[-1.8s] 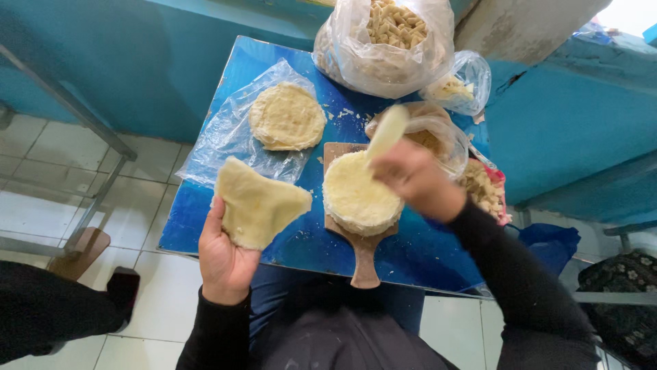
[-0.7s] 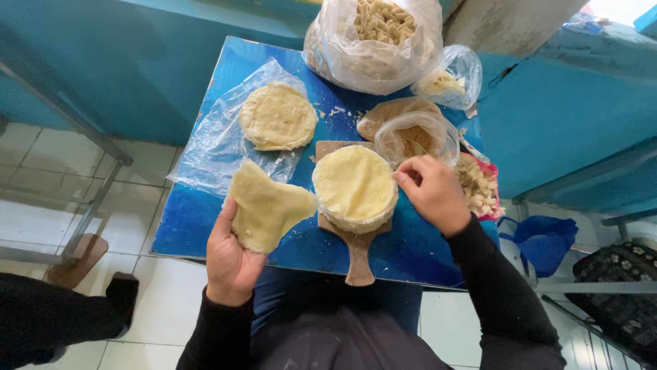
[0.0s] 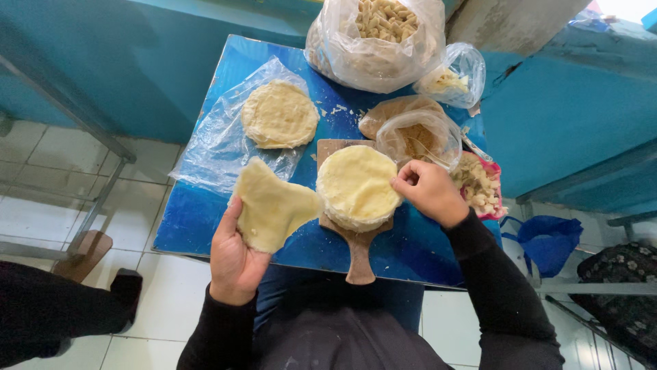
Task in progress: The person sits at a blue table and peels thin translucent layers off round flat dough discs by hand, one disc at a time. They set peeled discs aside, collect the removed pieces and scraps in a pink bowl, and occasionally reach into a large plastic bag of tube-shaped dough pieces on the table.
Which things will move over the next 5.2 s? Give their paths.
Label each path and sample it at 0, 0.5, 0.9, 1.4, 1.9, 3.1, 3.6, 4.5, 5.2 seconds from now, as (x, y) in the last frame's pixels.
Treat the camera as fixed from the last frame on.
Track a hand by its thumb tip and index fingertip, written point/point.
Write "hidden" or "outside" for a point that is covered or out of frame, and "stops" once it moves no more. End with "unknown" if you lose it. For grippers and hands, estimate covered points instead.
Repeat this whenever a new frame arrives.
thin round dough sheet: (272, 206) (271, 200) (274, 197) (333, 191) (331, 219) (240, 200) (267, 205) (334, 227) (336, 237)
thin round dough sheet: hidden hidden hidden hidden hidden (403, 127) (357, 180) stops
left hand: (234, 199)/(254, 178) (232, 194)/(252, 173) (235, 191)/(258, 169) (302, 211)/(338, 195) (305, 213)/(334, 200) (195, 202)/(223, 176) (232, 201)/(251, 181) (316, 225)/(313, 224) (315, 226)/(322, 219)
right hand: (391, 181)/(400, 181) (360, 221)/(360, 211) (361, 221)/(360, 202) (336, 237)/(342, 209) (367, 210)/(359, 203) (400, 132)/(399, 134) (348, 207)/(349, 202) (360, 216)/(347, 211) (363, 222)/(338, 220)

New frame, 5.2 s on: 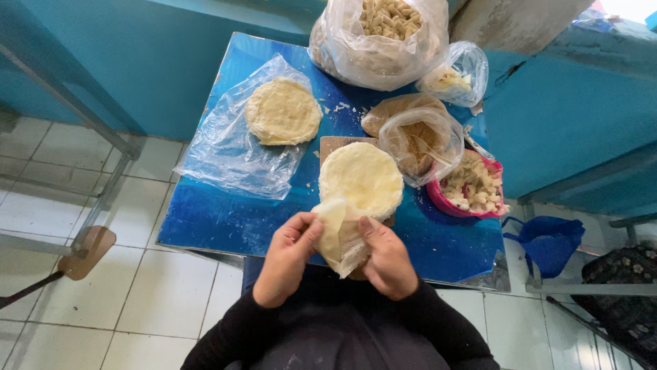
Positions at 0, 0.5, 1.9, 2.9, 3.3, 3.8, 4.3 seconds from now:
thin round dough sheet: (338, 234) (297, 223) (341, 196) (358, 178) (357, 178) (359, 206) (359, 206)
thin round dough sheet: hidden (373, 225) (366, 206) hidden hidden hidden hidden
stack of round dough sheets: (284, 112) (284, 112) (284, 112) (284, 112) (284, 112) (288, 113) (299, 101)
left hand: (318, 222)/(324, 216) (251, 207)/(277, 193) (331, 178)/(338, 175) (285, 113)/(274, 97) (276, 106)/(255, 91) (282, 100)/(257, 90) (287, 84)/(288, 70)
right hand: (365, 219)/(340, 217) (417, 200)/(386, 196) (378, 191)/(370, 158) (368, 216)/(370, 207) (367, 214)/(368, 208) (363, 196)/(367, 190) (362, 145)/(364, 140)

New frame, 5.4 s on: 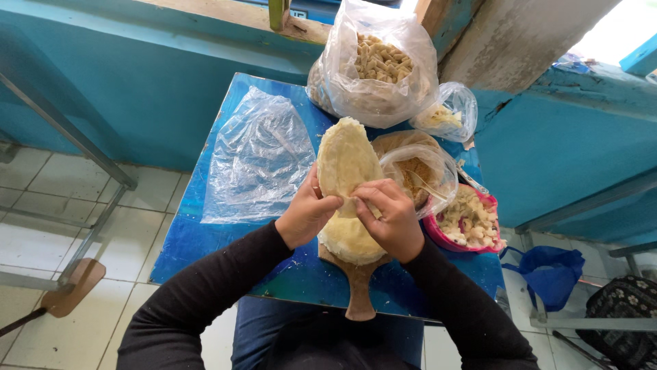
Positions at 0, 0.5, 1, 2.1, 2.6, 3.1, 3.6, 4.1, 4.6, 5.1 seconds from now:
stack of round dough sheets: (348, 166) (357, 176) (356, 188) (372, 179) (366, 179) (350, 172) (351, 174) (352, 179) stops
left hand: (340, 202)/(338, 154) (346, 209)/(351, 170) (352, 204)/(351, 173) (358, 225)/(361, 178) (337, 183)/(353, 168) (323, 176)/(357, 177) (338, 193)/(359, 183) (354, 216)/(361, 189) (351, 219)/(360, 191) (348, 208)/(356, 192)
right hand: (358, 201)/(357, 194) (372, 188)/(372, 185) (373, 189)/(372, 181) (380, 212)/(386, 163) (400, 174)/(392, 152) (352, 223)/(353, 206) (366, 210)/(362, 201) (368, 208)/(367, 205) (383, 184)/(378, 186) (360, 210)/(364, 187)

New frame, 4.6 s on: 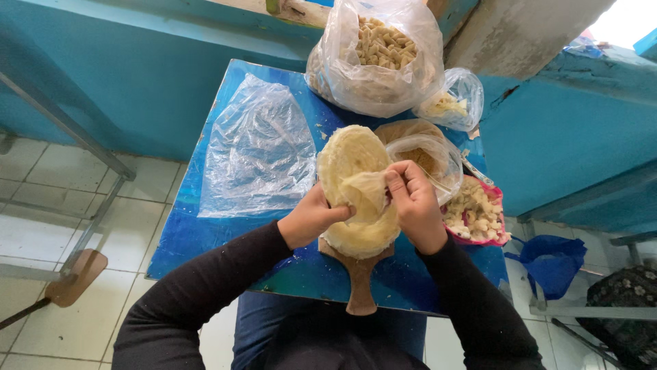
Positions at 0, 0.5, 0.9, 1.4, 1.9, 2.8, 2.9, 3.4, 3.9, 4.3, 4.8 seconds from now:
stack of round dough sheets: (354, 173) (355, 172) (358, 193) (316, 218) (269, 210) (278, 209) (283, 205) (335, 195) (336, 200) (343, 208) (351, 222)
thin round dough sheet: hidden hidden (391, 189) (383, 198) (432, 150) (364, 203) (365, 202) hidden hidden hidden hidden
left hand: (352, 210)/(361, 182) (349, 199)/(357, 182) (352, 205)/(364, 192) (290, 226)/(308, 198) (248, 228)/(258, 200) (260, 225)/(268, 198) (270, 226)/(277, 197) (335, 243)/(339, 210) (335, 242)/(342, 211) (346, 234)/(351, 216) (344, 237)/(351, 219)
right hand: (385, 175)/(380, 177) (361, 202)/(366, 178) (401, 170)/(396, 167) (402, 167)/(375, 169) (445, 143)/(429, 133) (360, 245)/(355, 211) (361, 247)/(360, 210) (350, 243)/(355, 221) (354, 234)/(355, 226) (365, 206)/(365, 200) (364, 233)/(366, 216)

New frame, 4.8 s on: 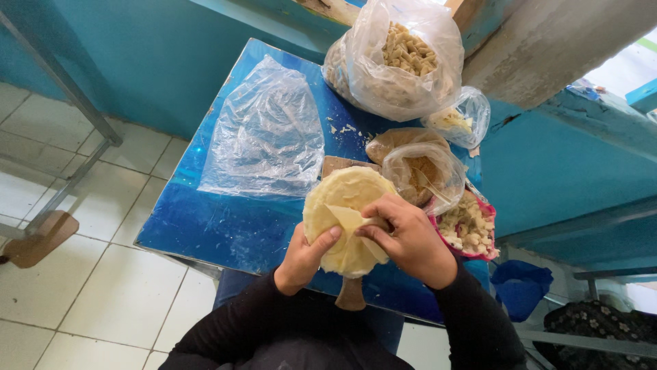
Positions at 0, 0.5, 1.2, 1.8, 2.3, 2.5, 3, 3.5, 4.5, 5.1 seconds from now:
stack of round dough sheets: (347, 219) (350, 223) (345, 226) (297, 234) (285, 214) (283, 212) (280, 208) (277, 204) (267, 201) (249, 192)
thin round dough sheet: hidden hidden (387, 207) (432, 172) (363, 204) (364, 205) (362, 204) (357, 206) (365, 211) (365, 211)
left hand: (338, 233)/(346, 216) (342, 236)/(349, 219) (328, 228)/(339, 205) (266, 227)/(293, 204) (258, 213)/(279, 190) (256, 213)/(276, 188) (255, 209)/(274, 186) (254, 209)/(271, 184) (240, 206)/(260, 182) (225, 195)/(243, 173)
right hand: (359, 231)/(363, 215) (358, 228)/(352, 214) (399, 178)/(385, 182) (442, 144)/(426, 146) (365, 225)/(365, 210) (363, 229)/(363, 216) (356, 242)/(352, 223) (364, 216)/(361, 187) (385, 136)/(392, 112) (626, 187)/(615, 156)

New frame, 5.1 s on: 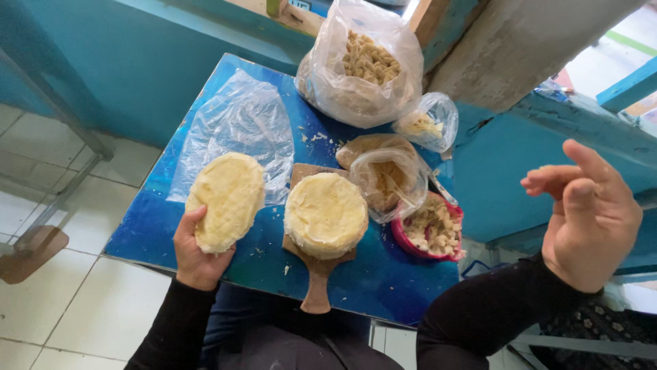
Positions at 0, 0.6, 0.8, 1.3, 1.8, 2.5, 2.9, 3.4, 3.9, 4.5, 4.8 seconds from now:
stack of round dough sheets: (226, 201) (234, 191) (296, 155) (323, 142) (315, 161) (317, 176) (295, 149) (292, 146) (303, 148) (326, 164) (328, 172)
thin round dough sheet: hidden hidden hidden hidden (339, 164) (366, 177) (408, 170) (324, 216) (327, 222) (324, 234) (324, 234)
left hand: (201, 205)/(220, 182) (214, 202)/(230, 176) (273, 166)/(287, 151) (316, 163)/(327, 149) (313, 175)/(318, 159) (299, 171)/(314, 155) (274, 148)/(294, 135) (270, 145)/(289, 134) (283, 151)/(297, 137) (317, 202)/(330, 177) (321, 209)/(327, 168)
right hand: (572, 185)/(565, 155) (568, 184)/(553, 173) (429, 180)/(433, 174) (324, 162)/(332, 151) (347, 155)/(339, 151) (381, 156)/(367, 154) (415, 172)/(406, 161) (322, 242)/(318, 210) (347, 204)/(351, 198) (334, 200)/(334, 186) (344, 190)/(344, 182)

